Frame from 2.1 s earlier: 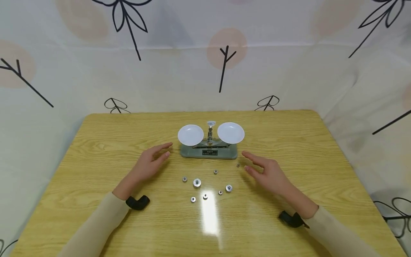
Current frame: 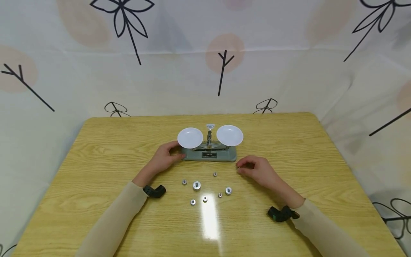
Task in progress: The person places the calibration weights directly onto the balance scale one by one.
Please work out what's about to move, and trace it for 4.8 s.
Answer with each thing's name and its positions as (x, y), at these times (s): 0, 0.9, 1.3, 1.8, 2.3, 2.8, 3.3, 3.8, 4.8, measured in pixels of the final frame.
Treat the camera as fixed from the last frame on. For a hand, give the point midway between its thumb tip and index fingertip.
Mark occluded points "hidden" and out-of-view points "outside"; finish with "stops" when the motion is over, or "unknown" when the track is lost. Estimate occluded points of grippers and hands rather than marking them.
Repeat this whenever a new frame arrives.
tiny metal calibration weight: (238, 168) (247, 159) (251, 151) (252, 140) (247, 133) (237, 129) (228, 132) (227, 137) (226, 138)
right hand: (243, 169) (253, 161) (257, 153) (259, 141) (254, 133) (244, 129) (234, 132) (233, 133) (250, 142)

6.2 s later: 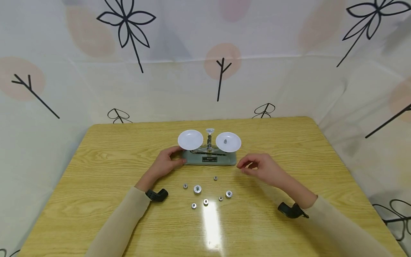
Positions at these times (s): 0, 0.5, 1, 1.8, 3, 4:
right hand: (246, 170) (242, 178) (237, 187) (233, 196) (232, 197) (234, 192)

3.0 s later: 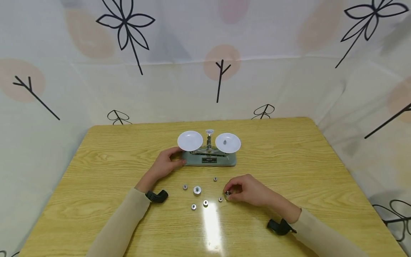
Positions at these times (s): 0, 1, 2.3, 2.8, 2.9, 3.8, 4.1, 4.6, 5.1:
large metal calibration weight: (228, 194) (230, 189) (237, 174) (237, 166) (237, 165) (237, 151) (236, 147) (235, 143) (234, 140)
right hand: (232, 197) (234, 192) (240, 177) (240, 169) (240, 168) (241, 155) (241, 150) (240, 146) (239, 143)

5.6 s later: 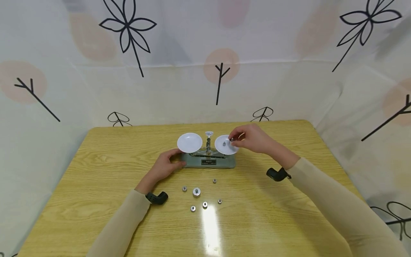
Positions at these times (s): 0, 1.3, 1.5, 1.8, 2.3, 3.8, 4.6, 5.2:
right hand: (236, 143) (235, 141) (235, 140) (237, 139) (243, 138) (248, 165) (236, 182) (228, 193)

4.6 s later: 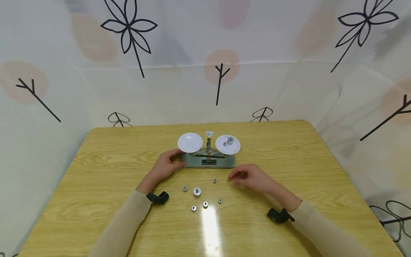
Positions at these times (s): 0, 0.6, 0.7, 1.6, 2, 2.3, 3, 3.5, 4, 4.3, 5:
small metal calibration weight: (220, 201) (220, 201) (220, 201) (220, 201) (220, 202) (220, 202) (220, 200) (222, 199) (223, 198) (225, 195) (232, 181)
right hand: (237, 181) (228, 192) (227, 194) (224, 203) (223, 204) (224, 204) (225, 202) (226, 200) (227, 200) (229, 197) (237, 183)

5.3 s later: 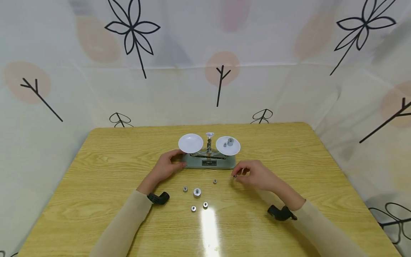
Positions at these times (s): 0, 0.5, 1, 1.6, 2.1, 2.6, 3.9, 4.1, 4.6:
small metal calibration weight: (235, 176) (239, 168) (243, 158) (241, 150) (238, 147) (235, 147) stops
right hand: (240, 178) (245, 171) (248, 161) (247, 153) (243, 149) (240, 148) (246, 148) (248, 149) (249, 156)

